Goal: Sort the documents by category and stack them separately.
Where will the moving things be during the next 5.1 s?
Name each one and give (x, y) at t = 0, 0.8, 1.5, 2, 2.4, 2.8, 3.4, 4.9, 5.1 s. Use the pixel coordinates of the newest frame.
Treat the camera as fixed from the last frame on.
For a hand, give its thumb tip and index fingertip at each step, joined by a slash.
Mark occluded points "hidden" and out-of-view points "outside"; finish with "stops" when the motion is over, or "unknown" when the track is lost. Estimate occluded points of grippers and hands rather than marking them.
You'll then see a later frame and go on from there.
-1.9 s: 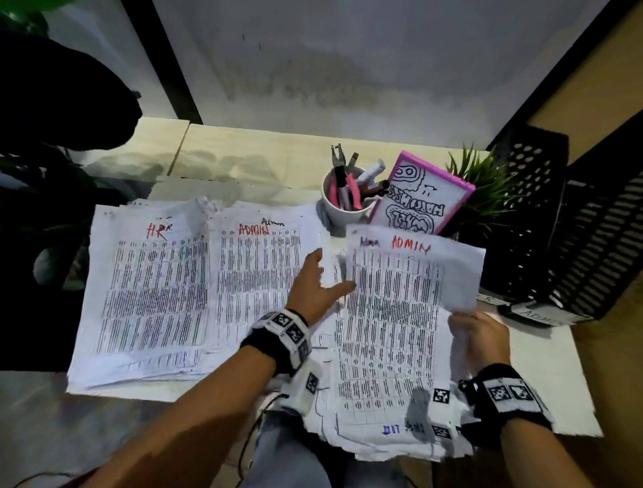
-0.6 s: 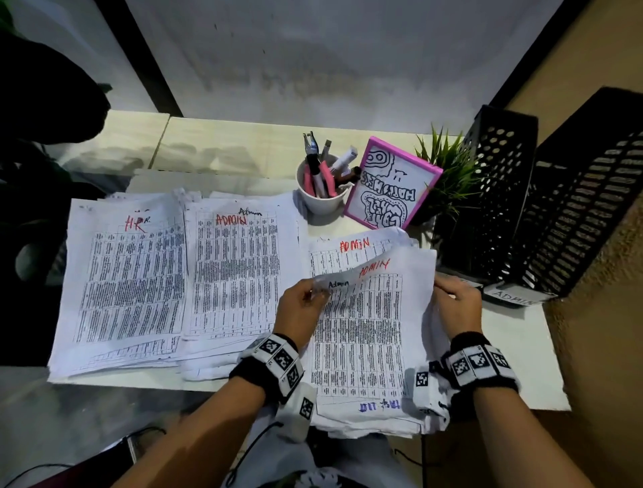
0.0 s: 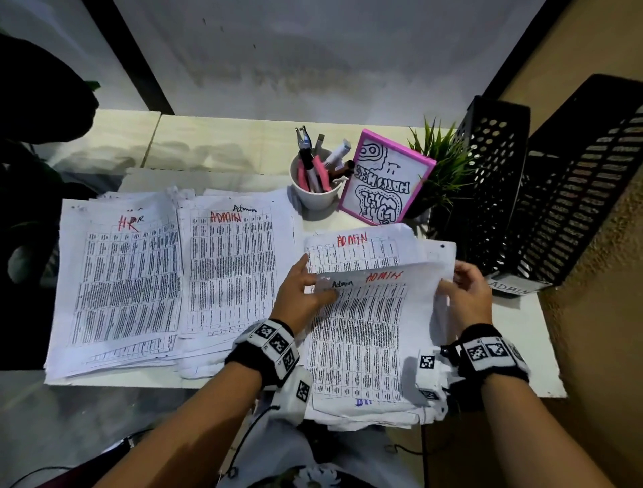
ADMIN sheets with blue task list note: (370, 337) (347, 343) (367, 340) (365, 315) (247, 254) (241, 267) (230, 268) stops
printed sheets marked H.R: hidden hidden (366, 312) (366, 312) (366, 312) (366, 312) (377, 301) (357, 290) (244, 261)
left hand: (340, 293)/(336, 279) (309, 308)/(320, 308) (325, 298)/(335, 283) (313, 265)/(298, 253) (189, 215)/(188, 208) (194, 247)/(198, 220) (334, 271)/(312, 241) (309, 255)/(280, 240) (191, 217)/(171, 218)
right hand: (442, 280)/(448, 265) (416, 288)/(415, 277) (444, 299)/(430, 281) (427, 288)/(428, 289) (393, 298)/(427, 295) (402, 291)/(412, 296) (423, 293)/(425, 283) (427, 261)/(418, 269) (403, 283)/(417, 287)

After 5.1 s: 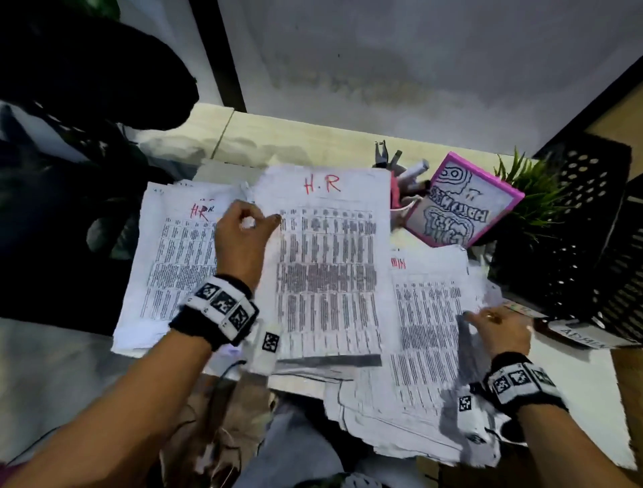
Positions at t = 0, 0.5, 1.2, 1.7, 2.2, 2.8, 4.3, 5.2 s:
printed sheets marked H.R: (323, 270) (190, 273) stops
printed sheets marked ADMIN: (427, 327) (427, 327) (431, 323) (436, 356) (425, 369) (422, 350) (302, 267) (302, 267)
printed sheets with small HR heading: hidden hidden hidden hidden hidden (452, 307) (424, 353) (425, 357)
left hand: (276, 218)/(261, 217) (138, 240)/(137, 221) (352, 276)/(356, 256) (391, 318)/(397, 305) (380, 331)/(376, 324) (378, 318)/(370, 311) (382, 300)/(381, 281) (374, 315)/(384, 311)
right hand: (463, 313)/(476, 318) (442, 322)/(470, 331) (489, 323)/(491, 315) (509, 343)/(502, 333) (472, 321)/(473, 316) (489, 363)/(482, 352) (482, 328)/(481, 318) (489, 332)/(482, 320)

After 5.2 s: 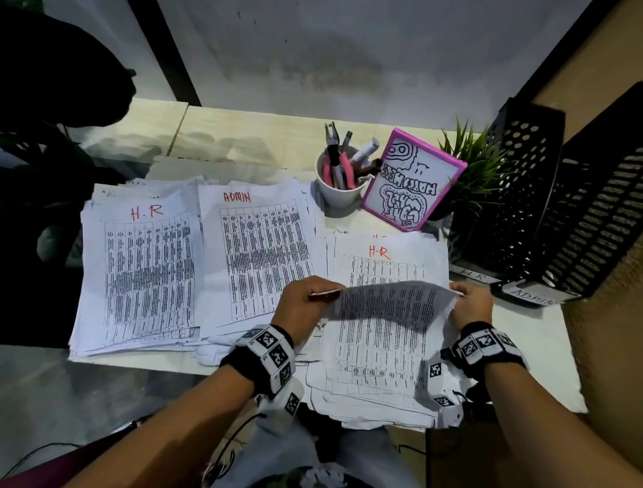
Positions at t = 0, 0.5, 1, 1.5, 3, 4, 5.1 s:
printed sheets with small HR heading: (384, 330) (391, 335) (392, 330) (396, 333) (134, 260) stops
sheets marked ADMIN in red and black: hidden hidden hidden (403, 251) (389, 305) (396, 335) (387, 323)
left hand: (333, 295)/(342, 289) (335, 298)/(351, 278) (345, 284)/(350, 274) (348, 283)/(354, 274) (234, 222)/(225, 203) (335, 307)/(343, 301) (340, 284)/(347, 282)
right hand: (450, 302)/(442, 291) (457, 294)/(457, 281) (466, 287)/(469, 276) (472, 299)/(459, 287) (455, 293)/(458, 283) (437, 282)/(447, 287) (456, 323)/(452, 316)

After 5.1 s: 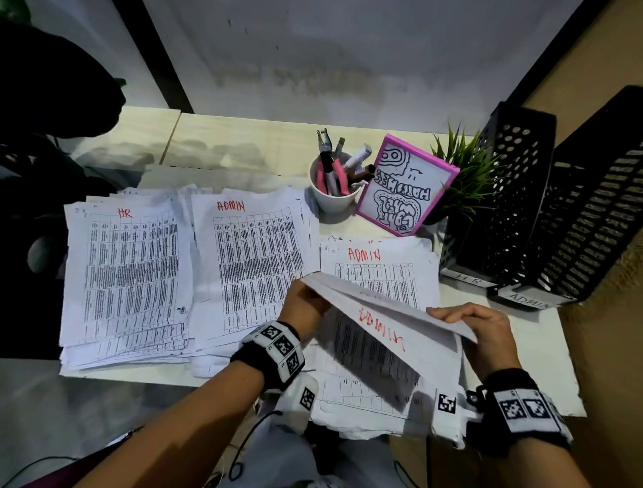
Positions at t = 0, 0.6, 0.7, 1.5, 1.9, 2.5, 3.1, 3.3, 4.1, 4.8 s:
sheets marked ADMIN in red and black: (382, 332) (270, 250) (257, 258) (249, 265) hidden hidden hidden hidden hidden hidden
single printed sheet marked ADMIN: (380, 272) (380, 272) (380, 272) (398, 292) (258, 253) (244, 263) stops
printed sheets marked HR: hidden hidden hidden hidden (375, 331) (382, 322) (381, 345) (375, 346) (380, 349) (220, 264)
left hand: (334, 293)/(342, 290) (227, 228)/(222, 226) (216, 233)/(213, 227) (346, 284)/(318, 256) (210, 243)/(205, 239) (255, 244)/(249, 231) (339, 311)/(348, 302) (337, 316)/(345, 309) (347, 311)/(342, 276) (159, 232)/(155, 231)
right hand: (452, 329)/(448, 323) (413, 297)/(437, 298) (416, 298)/(438, 297) (450, 271)/(457, 265) (408, 293)/(438, 292) (437, 295)/(437, 295) (457, 320)/(443, 304) (426, 292)/(437, 298) (455, 336)/(449, 328) (410, 320)/(436, 320)

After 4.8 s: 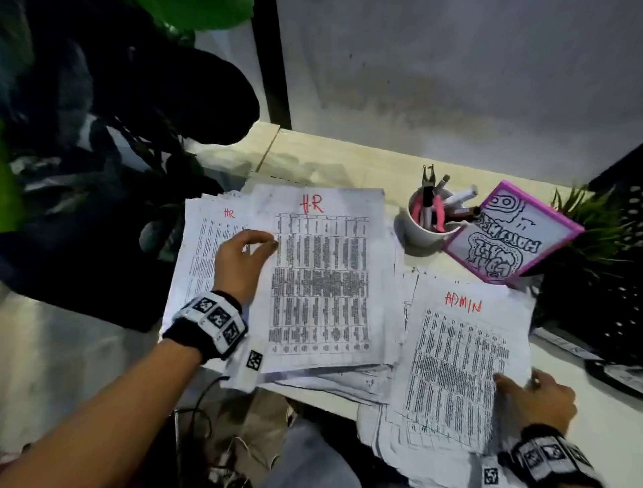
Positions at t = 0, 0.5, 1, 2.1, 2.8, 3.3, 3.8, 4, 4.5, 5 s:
printed sheets marked HR: (320, 280) (222, 266) stops
printed sheets marked ADMIN: (457, 367) (457, 367) (457, 367) (464, 391) (471, 394) (468, 382) (382, 254) (349, 271) (350, 280) (350, 280)
printed sheets marked H-R: hidden hidden hidden hidden hidden (445, 372) (445, 372) (445, 372) (460, 368) (462, 382)
left hand: (277, 241)/(274, 239) (174, 253)/(179, 231) (294, 271)/(281, 267) (432, 344)/(436, 340) (418, 347)/(427, 343) (426, 338)/(434, 328) (339, 232)/(327, 228) (310, 231)/(310, 225) (308, 264)/(309, 244) (425, 334)/(435, 316)
right hand: (495, 376)/(524, 383) (492, 377)/(528, 376) (513, 368)/(521, 374) (552, 385)/(554, 365) (522, 361)/(531, 369) (561, 414)/(555, 402) (486, 373)/(522, 362) (492, 370)/(524, 366) (518, 365)/(523, 367) (538, 386)/(539, 384)

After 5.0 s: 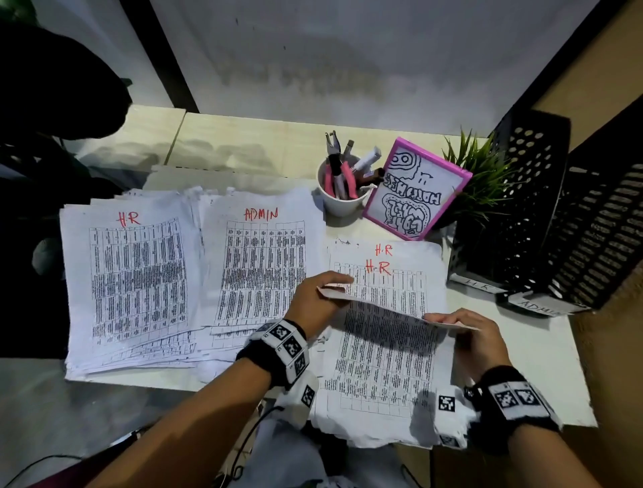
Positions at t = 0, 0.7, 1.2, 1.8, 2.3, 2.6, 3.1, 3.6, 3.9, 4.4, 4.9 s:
printed sheets marked H-R: (384, 340) (386, 347) (397, 327) (394, 341) (325, 270) (174, 260) (144, 286) (138, 288) stops
single printed sheet marked ADMIN: hidden hidden hidden (418, 284) (418, 284) (418, 284) (335, 307) (351, 323) (372, 333) (389, 312) (323, 277)
left hand: (345, 302)/(352, 283) (332, 318)/(350, 308) (347, 307)/(346, 297) (359, 305)/(363, 289) (259, 227)/(227, 213) (108, 231)/(112, 222) (92, 270)/(105, 249) (343, 305)/(331, 259) (346, 318)/(354, 307) (348, 284)/(344, 284) (291, 246)/(266, 242)
right hand: (450, 328)/(448, 326) (437, 308)/(450, 319) (472, 302)/(470, 294) (472, 338)/(466, 326) (435, 314)/(451, 314) (428, 314)/(447, 321) (446, 314)/(450, 310) (443, 335)/(437, 322) (459, 325)/(451, 311) (455, 303)/(451, 306) (438, 304)/(452, 306)

